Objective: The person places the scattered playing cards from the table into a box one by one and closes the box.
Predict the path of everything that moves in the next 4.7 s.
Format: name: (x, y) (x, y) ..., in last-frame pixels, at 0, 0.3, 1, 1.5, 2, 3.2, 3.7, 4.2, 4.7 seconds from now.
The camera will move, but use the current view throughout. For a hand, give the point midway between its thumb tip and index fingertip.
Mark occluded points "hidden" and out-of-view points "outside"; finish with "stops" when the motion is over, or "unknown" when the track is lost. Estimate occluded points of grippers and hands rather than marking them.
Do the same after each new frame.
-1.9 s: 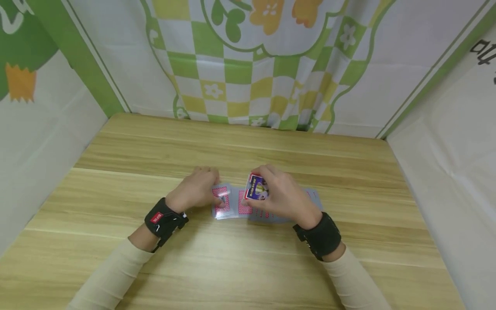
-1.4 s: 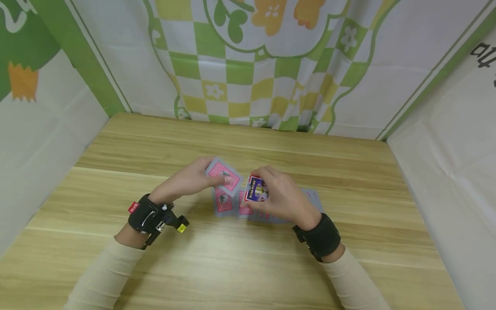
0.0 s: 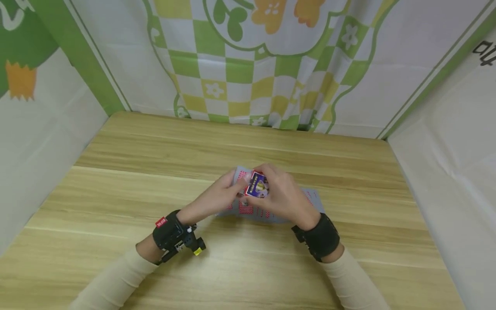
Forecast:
pink-backed playing card: (225, 208) (225, 208) (224, 199) (224, 199) (223, 199) (241, 181) (245, 180) (244, 187) hidden
left hand: (240, 175) (233, 175) (224, 192) (220, 196) (223, 190) (236, 173) (227, 171) (238, 183) (224, 185)

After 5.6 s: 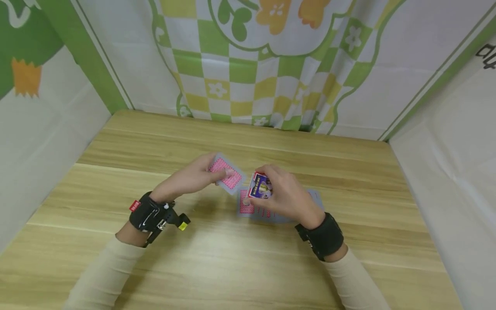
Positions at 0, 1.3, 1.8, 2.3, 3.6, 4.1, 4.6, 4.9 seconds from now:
purple playing card box: (263, 186) (262, 187) (264, 185) (259, 190) (269, 182) (291, 184) (301, 184) (300, 187)
pink-backed playing card: (226, 173) (240, 177) (242, 178) (247, 187) hidden hidden hidden hidden
pink-backed playing card: (246, 202) (246, 202) (246, 202) (246, 202) (246, 204) (255, 182) (271, 173) (274, 175)
left hand: (224, 174) (235, 172) (232, 174) (238, 185) (241, 202) (248, 177) (260, 165) (263, 167)
right hand: (245, 187) (242, 188) (245, 186) (241, 190) (251, 183) (272, 185) (282, 184) (280, 187)

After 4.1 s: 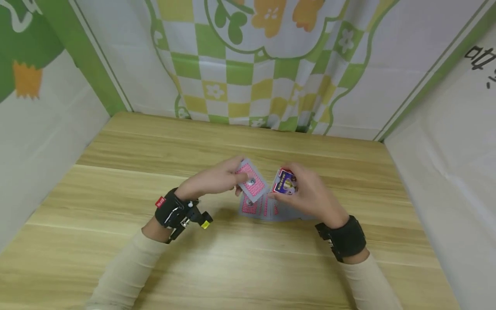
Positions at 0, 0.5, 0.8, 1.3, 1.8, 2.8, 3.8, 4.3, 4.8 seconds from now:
purple playing card box: (287, 183) (297, 182) (295, 185) (294, 182) (292, 184) (326, 175) (320, 177) (318, 179) (308, 183)
pink-backed playing card: (251, 180) (266, 172) (269, 173) (272, 171) (281, 178) hidden hidden hidden hidden
pink-backed playing card: (250, 205) (250, 205) (250, 205) (250, 205) (250, 205) (250, 202) (252, 196) (243, 190) (263, 175)
pink-backed playing card: hidden hidden hidden hidden hidden hidden (243, 204) (236, 201) (253, 196)
left hand: (245, 176) (256, 164) (260, 166) (265, 167) (271, 176) (247, 200) (243, 184) (231, 185) (255, 167)
right hand: (268, 183) (278, 182) (276, 185) (274, 183) (274, 185) (306, 175) (301, 179) (299, 179) (289, 185)

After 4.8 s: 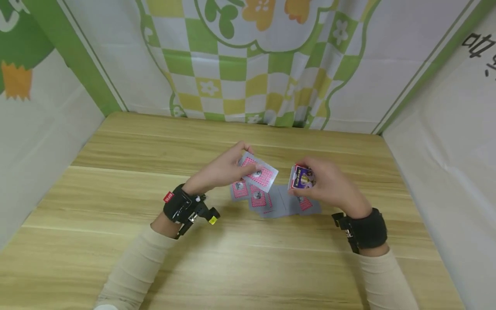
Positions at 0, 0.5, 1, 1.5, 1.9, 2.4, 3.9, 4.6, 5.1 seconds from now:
purple playing card box: (304, 178) (297, 183) (296, 183) (296, 182) (294, 182) stops
pink-backed playing card: (258, 171) (268, 176) (265, 175) (267, 175) (269, 173) (274, 175) hidden hidden hidden
pink-backed playing card: (239, 188) (239, 188) (239, 188) (239, 188) (239, 188) (239, 188) (242, 186) (264, 170) (265, 170)
left hand: (250, 163) (260, 164) (258, 164) (260, 164) (262, 162) (268, 164) (233, 185) (254, 167) (255, 168)
right hand: (285, 181) (277, 185) (276, 186) (277, 185) (273, 186) stops

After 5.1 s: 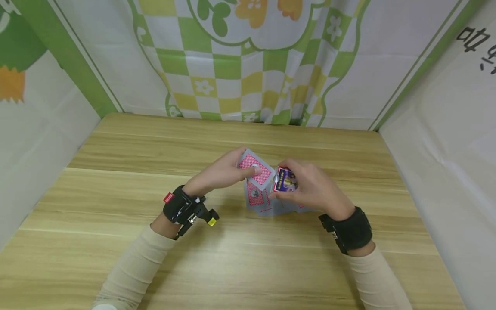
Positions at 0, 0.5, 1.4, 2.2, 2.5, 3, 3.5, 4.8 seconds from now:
pink-backed playing card: (257, 169) (262, 172) (276, 171) hidden hidden hidden hidden hidden
pink-backed playing card: (256, 195) (256, 195) (256, 195) (256, 195) (256, 195) (256, 194) (253, 179) (261, 171)
left hand: (250, 167) (255, 169) (257, 166) (260, 173) (248, 191) (247, 192) (247, 179) (257, 170)

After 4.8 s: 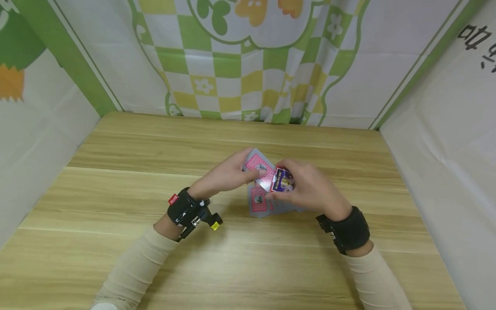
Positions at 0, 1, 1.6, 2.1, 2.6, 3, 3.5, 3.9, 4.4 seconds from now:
pink-backed playing card: (261, 170) (276, 174) hidden hidden hidden hidden hidden hidden hidden
pink-backed playing card: (259, 200) (259, 200) (259, 200) (260, 199) (256, 182) (253, 164) (264, 166) (271, 168) (277, 172)
left hand: (257, 169) (266, 176) (250, 197) (249, 197) (250, 186) (249, 166) (260, 167) (266, 166) (268, 173)
right hand: (264, 184) (270, 178) (273, 177) (271, 178) (271, 178) (268, 179) (266, 180) (270, 176) (270, 176)

